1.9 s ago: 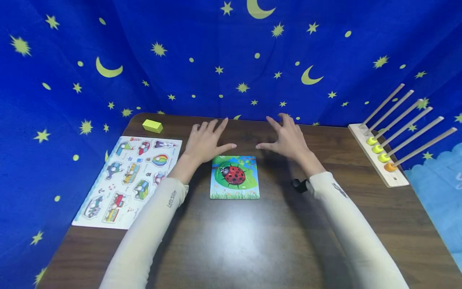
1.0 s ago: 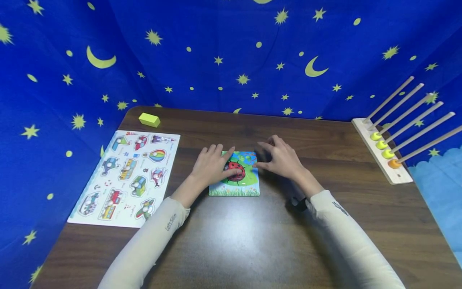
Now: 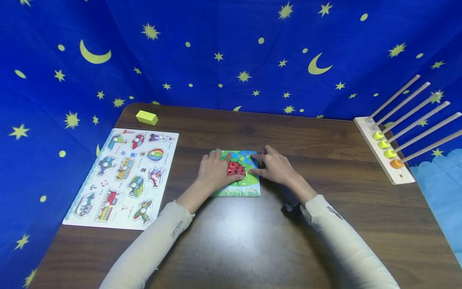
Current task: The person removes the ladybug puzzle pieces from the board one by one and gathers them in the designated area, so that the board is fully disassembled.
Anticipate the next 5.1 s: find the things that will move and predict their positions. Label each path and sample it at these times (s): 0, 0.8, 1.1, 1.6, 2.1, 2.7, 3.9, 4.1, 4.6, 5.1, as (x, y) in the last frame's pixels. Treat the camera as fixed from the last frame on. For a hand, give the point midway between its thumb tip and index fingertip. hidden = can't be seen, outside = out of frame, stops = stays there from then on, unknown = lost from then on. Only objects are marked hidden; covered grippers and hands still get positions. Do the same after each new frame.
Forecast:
blue and green corner puzzle piece: (248, 159) (248, 159) (247, 158) (248, 158) (248, 158) (248, 159) (307, 165) (318, 168) stops
right hand: (248, 164) (248, 163) (247, 163) (248, 162) (249, 162) (247, 163) (307, 167) (317, 172) (320, 172) (303, 168)

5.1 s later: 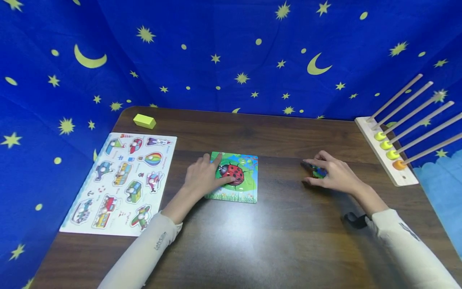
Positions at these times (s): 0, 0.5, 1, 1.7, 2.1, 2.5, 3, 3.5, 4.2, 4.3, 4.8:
right hand: (304, 171) (269, 167) (241, 166) (236, 166) stops

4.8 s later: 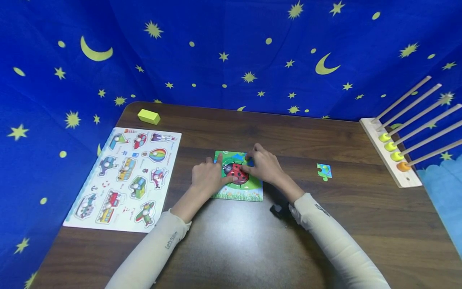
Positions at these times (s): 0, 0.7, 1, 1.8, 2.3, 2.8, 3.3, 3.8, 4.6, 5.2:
blue, green and red edge puzzle piece: (239, 160) (238, 160) (239, 160) (247, 160) (277, 162) (299, 165) stops
right hand: (242, 164) (243, 168) (243, 166) (253, 165) (283, 167) (305, 171) (307, 171) (306, 167) (251, 165) (227, 163)

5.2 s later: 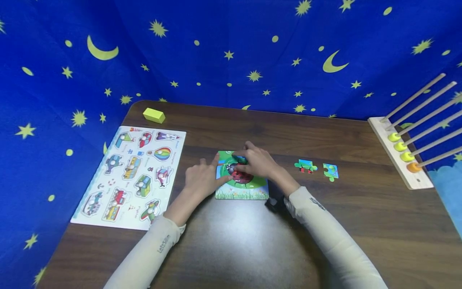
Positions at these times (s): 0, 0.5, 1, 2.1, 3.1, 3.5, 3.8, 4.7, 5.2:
green corner puzzle piece with ladybug head: (229, 159) (229, 159) (228, 159) (228, 159) (225, 113) (225, 113) (225, 113) (225, 113) (234, 116)
right hand: (231, 162) (230, 163) (227, 163) (227, 163) (229, 159) (229, 137) (231, 116) (227, 114) (234, 119)

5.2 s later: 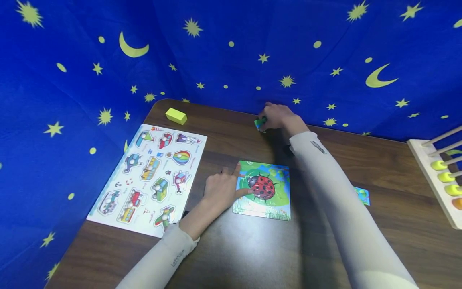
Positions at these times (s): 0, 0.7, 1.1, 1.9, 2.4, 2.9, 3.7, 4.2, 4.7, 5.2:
green corner puzzle piece with ladybug head: (260, 124) (264, 126) (273, 128) (305, 162) (313, 180) stops
left hand: (244, 177) (245, 177) (245, 178) (245, 178) (245, 178) (246, 177) (245, 178) (250, 185) (254, 190) (258, 209)
right hand: (258, 126) (264, 130) (272, 133) (307, 167) (311, 180) (309, 182) (301, 183) (289, 193) (284, 194) (282, 195)

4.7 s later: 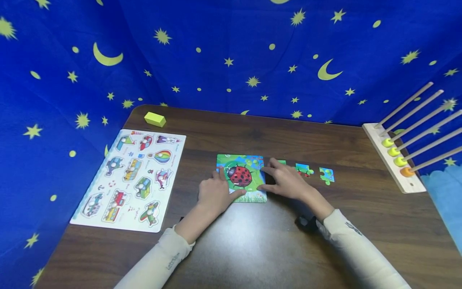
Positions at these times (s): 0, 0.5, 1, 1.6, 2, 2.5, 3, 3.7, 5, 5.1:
left hand: (231, 179) (235, 196) stops

